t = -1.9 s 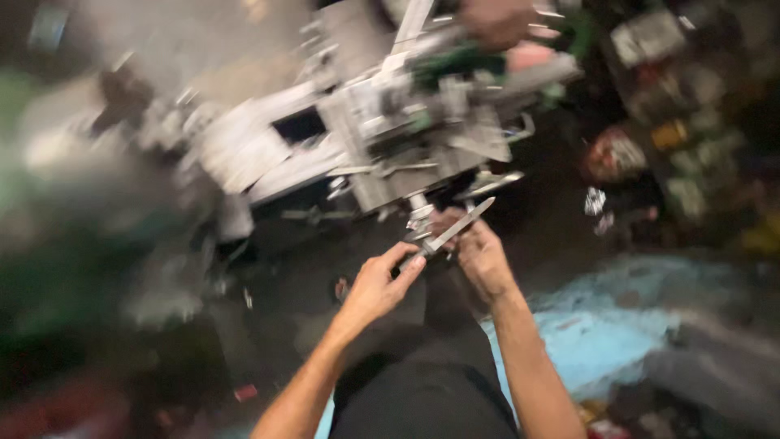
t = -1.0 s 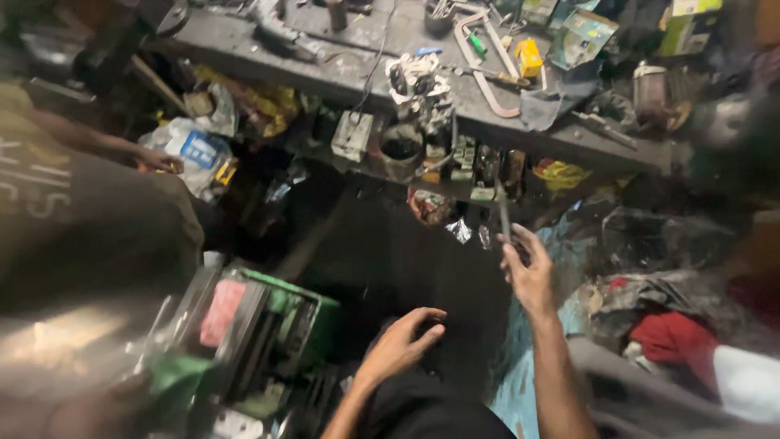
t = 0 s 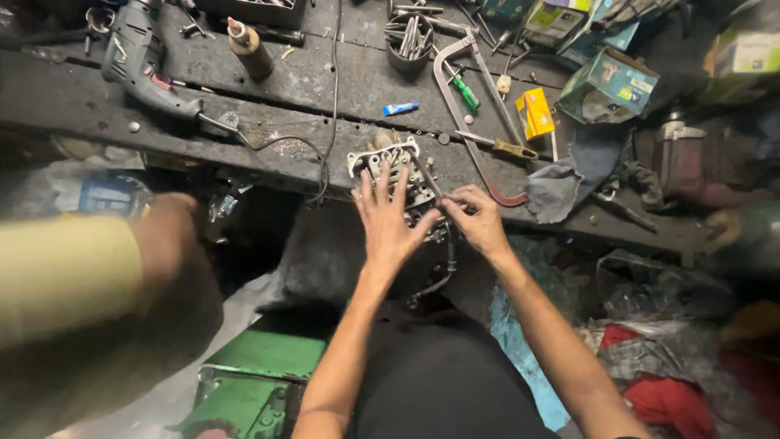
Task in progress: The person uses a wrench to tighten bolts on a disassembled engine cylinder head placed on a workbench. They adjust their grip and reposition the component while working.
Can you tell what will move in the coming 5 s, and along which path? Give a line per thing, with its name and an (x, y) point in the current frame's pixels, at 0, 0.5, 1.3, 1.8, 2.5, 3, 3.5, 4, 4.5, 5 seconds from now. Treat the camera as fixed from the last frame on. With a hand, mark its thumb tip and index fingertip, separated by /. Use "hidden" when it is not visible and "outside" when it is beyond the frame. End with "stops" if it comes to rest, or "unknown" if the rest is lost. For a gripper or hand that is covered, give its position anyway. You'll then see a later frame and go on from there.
engine cylinder head with hose: (395, 183) (390, 172) (389, 173) (391, 172) (387, 174) (384, 172) (382, 168) (381, 174) (387, 175) (388, 174)
left hand: (436, 216)/(404, 169) (440, 226)/(400, 160) (441, 223)/(396, 156) (441, 226)/(398, 157) (438, 222)/(389, 159) (438, 219)/(387, 157) (436, 216)/(387, 156) (435, 220)/(387, 160) (428, 226)/(395, 160) (429, 224)/(395, 160)
right hand: (447, 203)/(446, 197) (443, 203)/(445, 196) (439, 201)/(440, 188) (446, 204)/(444, 192) (447, 205)/(445, 192) (437, 194)/(435, 180) (442, 199)/(438, 185) (441, 197)/(437, 184) (448, 202)/(445, 188) (448, 200)/(446, 187)

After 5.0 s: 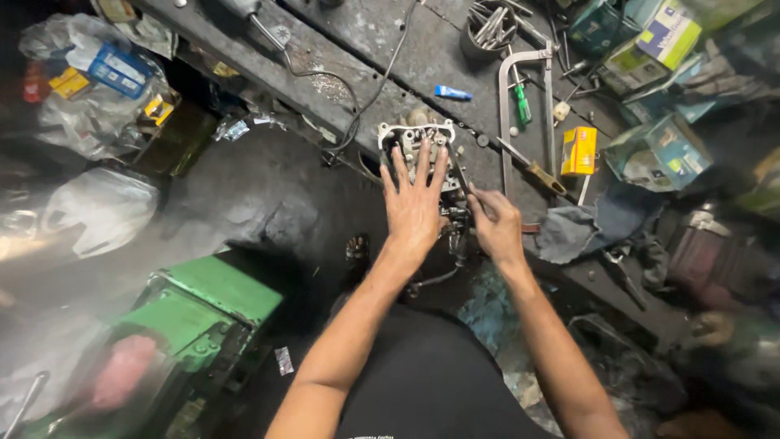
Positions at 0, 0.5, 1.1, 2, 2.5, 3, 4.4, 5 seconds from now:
flat metal file: (461, 177) (463, 191) (539, 195) (461, 168) (462, 185) (466, 181) (468, 198) (508, 180)
right hand: (472, 209)/(474, 195) (473, 205)/(474, 191) (546, 216)/(547, 206) (472, 198)/(473, 190) (476, 203)/(478, 195) (477, 208)/(479, 201) (478, 210)/(481, 203) (508, 208)/(509, 199)

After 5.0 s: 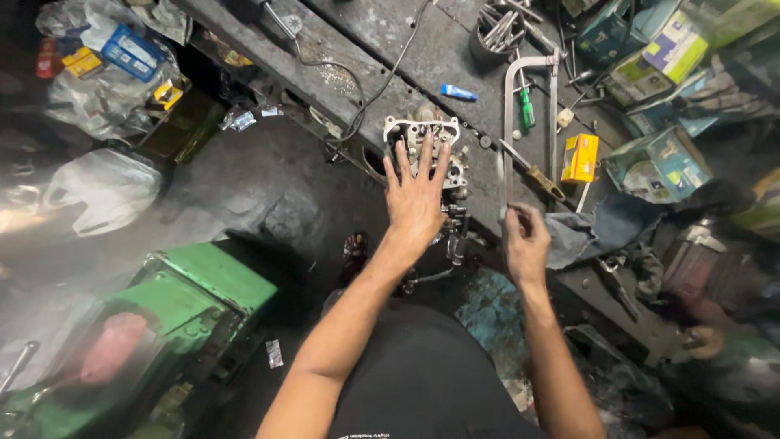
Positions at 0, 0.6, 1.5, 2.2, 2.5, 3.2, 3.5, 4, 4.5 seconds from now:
flat metal file: (509, 187) (466, 177) (463, 169) (463, 164) (464, 167) (465, 184) (469, 184) (513, 187) (467, 185)
left hand: (446, 222)/(446, 143) (447, 220)/(448, 144) (444, 211)/(446, 141) (438, 193)/(446, 137) (443, 205)/(444, 139) (433, 190)/(447, 137) (434, 192)/(444, 140) (438, 210)/(446, 138) (444, 216)/(447, 138)
right hand: (508, 214)/(509, 206) (472, 203)/(476, 181) (472, 204)/(475, 187) (470, 196)/(473, 178) (472, 199)/(475, 182) (474, 201)/(476, 184) (474, 206)/(476, 188) (512, 214)/(518, 200) (474, 214)/(479, 200)

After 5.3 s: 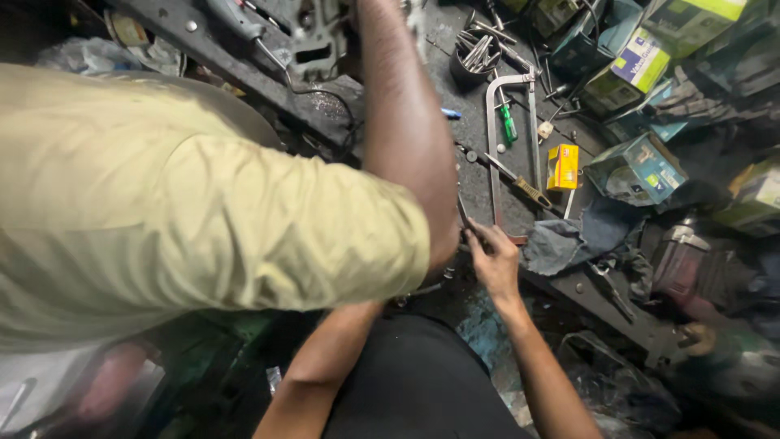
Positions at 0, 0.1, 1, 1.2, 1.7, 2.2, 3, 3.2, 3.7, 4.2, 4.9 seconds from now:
flat metal file: (463, 212) (462, 209) (453, 179) (457, 195) (455, 200) (453, 196) (452, 197) (451, 193) (457, 200) (450, 186) (488, 190)
left hand: (429, 225)/(428, 166) (431, 227)/(425, 175) (431, 224)/(436, 156) (428, 219)/(440, 154) (427, 227)/(435, 159) stops
right hand: (467, 220)/(469, 203) (466, 220)/(469, 201) (459, 216)/(461, 201) (459, 218)/(463, 202) (461, 229)/(463, 215) (460, 223)/(462, 207) (460, 221)/(463, 205) (458, 221)/(462, 206) (469, 221)/(473, 208) (459, 209)/(462, 196) (483, 208)/(488, 196)

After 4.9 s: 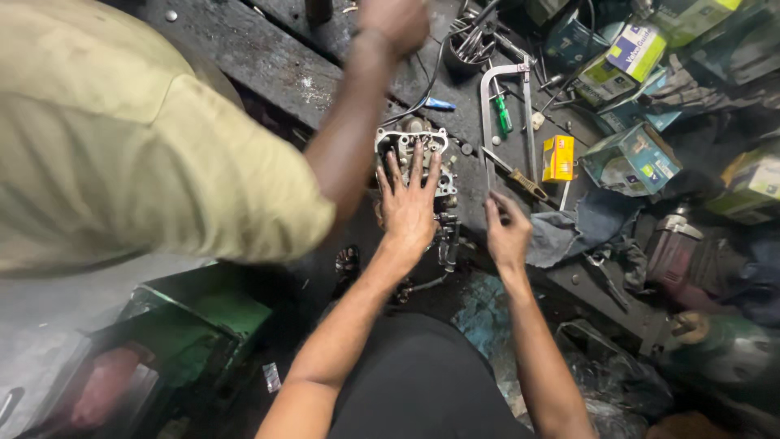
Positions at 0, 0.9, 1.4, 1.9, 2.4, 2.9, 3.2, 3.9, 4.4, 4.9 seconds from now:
flat metal file: (490, 183) (454, 176) (456, 188) (505, 192) (484, 238) (493, 240) (486, 245) (480, 246) stops
left hand: (432, 221)/(434, 153) (434, 223)/(437, 155) (428, 219)/(435, 152) (444, 224)/(436, 149) (460, 229)/(447, 166) (456, 227)/(451, 167) (459, 227)/(453, 170) (462, 217)/(455, 163) (463, 224)/(461, 208) (465, 230)/(463, 202)
right hand: (486, 201)/(491, 189) (462, 205)/(464, 192) (465, 209)/(468, 197) (506, 218)/(509, 210) (488, 262)/(491, 253) (497, 264)/(499, 256) (489, 266)/(492, 258) (484, 269)/(487, 261) stops

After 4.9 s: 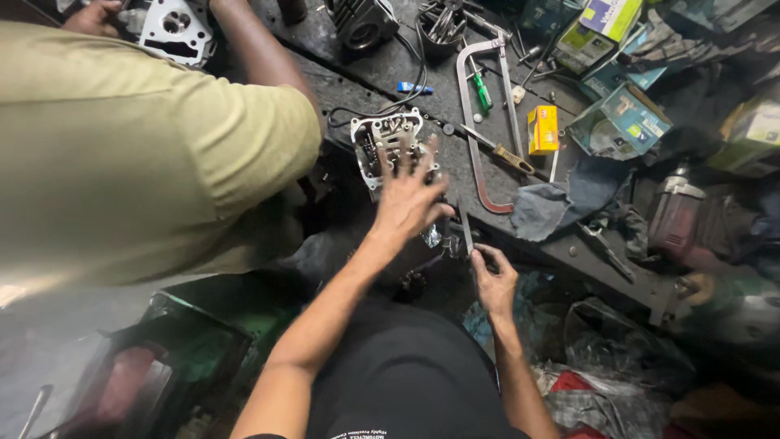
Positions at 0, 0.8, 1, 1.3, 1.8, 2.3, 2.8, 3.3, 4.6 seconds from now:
flat metal file: (467, 232) (487, 226) (474, 224) (448, 177) (430, 155) (435, 161) (426, 155) (430, 158) (432, 136)
engine cylinder head with hose: (395, 151) (400, 153) (398, 151) (390, 153) (384, 156) stops
left hand: (448, 214)/(443, 187) (427, 167)/(400, 113) (408, 186)/(413, 121) (417, 194)/(412, 124) (415, 183)/(412, 123) (412, 184)/(413, 123) (409, 185)/(410, 126) stops
right hand: (474, 252)/(475, 246) (483, 256)/(486, 243) (471, 253)/(475, 240) (451, 200)/(455, 197) (433, 176)/(440, 168) (437, 182)/(443, 173) (434, 181)/(440, 171) (437, 186)/(442, 176) (444, 161)/(449, 153)

